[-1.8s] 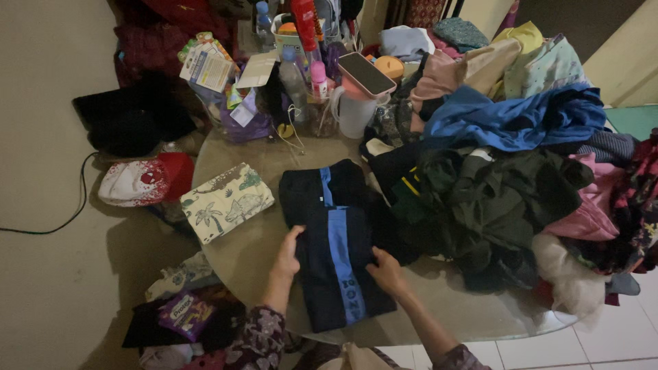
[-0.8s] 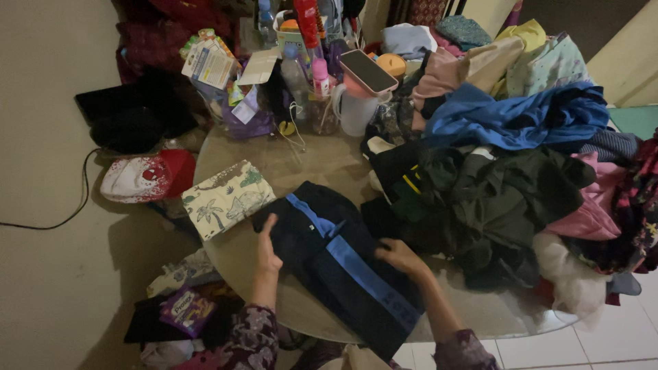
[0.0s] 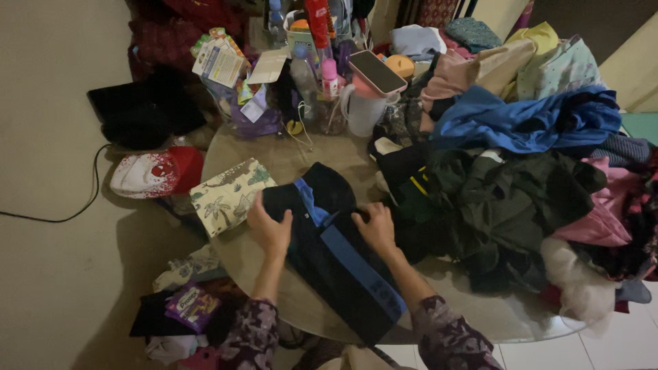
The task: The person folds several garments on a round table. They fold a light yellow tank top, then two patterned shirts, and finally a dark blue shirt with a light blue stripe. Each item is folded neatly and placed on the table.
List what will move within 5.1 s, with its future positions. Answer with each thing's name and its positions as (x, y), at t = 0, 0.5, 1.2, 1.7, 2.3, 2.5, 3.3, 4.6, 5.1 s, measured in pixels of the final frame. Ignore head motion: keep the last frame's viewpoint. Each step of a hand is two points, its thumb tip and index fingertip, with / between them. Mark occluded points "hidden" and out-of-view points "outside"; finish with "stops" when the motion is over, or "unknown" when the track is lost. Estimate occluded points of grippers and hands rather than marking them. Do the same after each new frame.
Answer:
dark blue garment with light blue stripe: (331, 251) (333, 253) (333, 242) (330, 240) (328, 254) (329, 254) (329, 259) (327, 265) (322, 268)
left hand: (287, 211)/(260, 194) (333, 253)/(315, 233) (299, 203)/(294, 194) (300, 220)/(282, 213) (299, 219)/(281, 205) (293, 220)/(274, 206) (260, 246)/(259, 234) (279, 250)/(268, 228) (260, 229)/(255, 232)
right hand: (355, 216)/(361, 206) (356, 236)/(361, 224) (380, 259)/(389, 240) (371, 247)/(386, 235) (356, 255)/(356, 253) (357, 260)/(367, 249) (390, 259)/(399, 242) (383, 250)/(391, 228) (379, 231)/(380, 222)

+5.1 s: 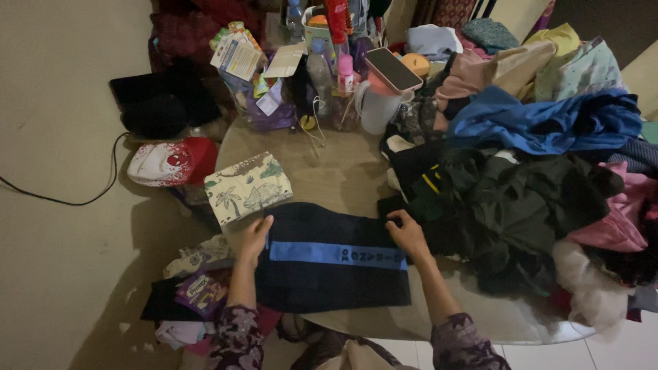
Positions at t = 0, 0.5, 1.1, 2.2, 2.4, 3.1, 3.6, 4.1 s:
left hand: (271, 218)/(265, 221) (256, 211)/(255, 217) (288, 223)/(273, 225) (294, 236)/(268, 226) (302, 228)/(287, 218) (306, 235)/(298, 220) (283, 230)/(275, 223) (304, 230)/(296, 222)
right hand: (388, 224)/(390, 216) (402, 217)/(406, 210) (390, 229)/(402, 209) (373, 244)/(384, 222) (361, 250)/(371, 226) (383, 245)/(384, 245) (403, 242)/(404, 244) (429, 218)/(430, 217)

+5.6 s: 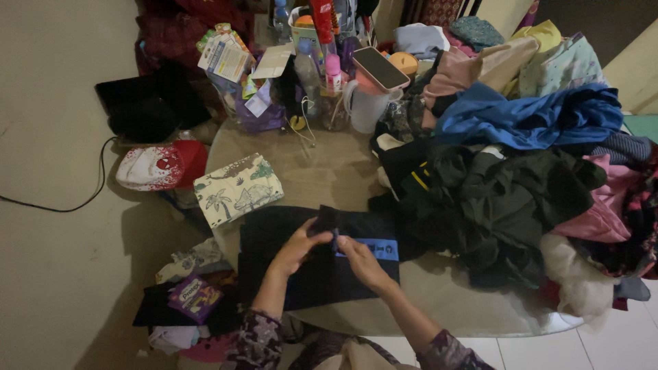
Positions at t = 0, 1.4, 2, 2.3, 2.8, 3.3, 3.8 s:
left hand: (323, 234)/(320, 223) (297, 237)/(289, 223) (295, 243)/(284, 218) (290, 242)/(275, 225) (304, 225)/(292, 214) (314, 223)/(319, 223) (270, 239)/(243, 235)
right hand: (343, 241)/(335, 240) (362, 247)/(357, 234) (358, 246)/(355, 226) (361, 244)/(357, 230) (332, 247)/(335, 233) (337, 254)/(351, 229) (380, 232)/(387, 224)

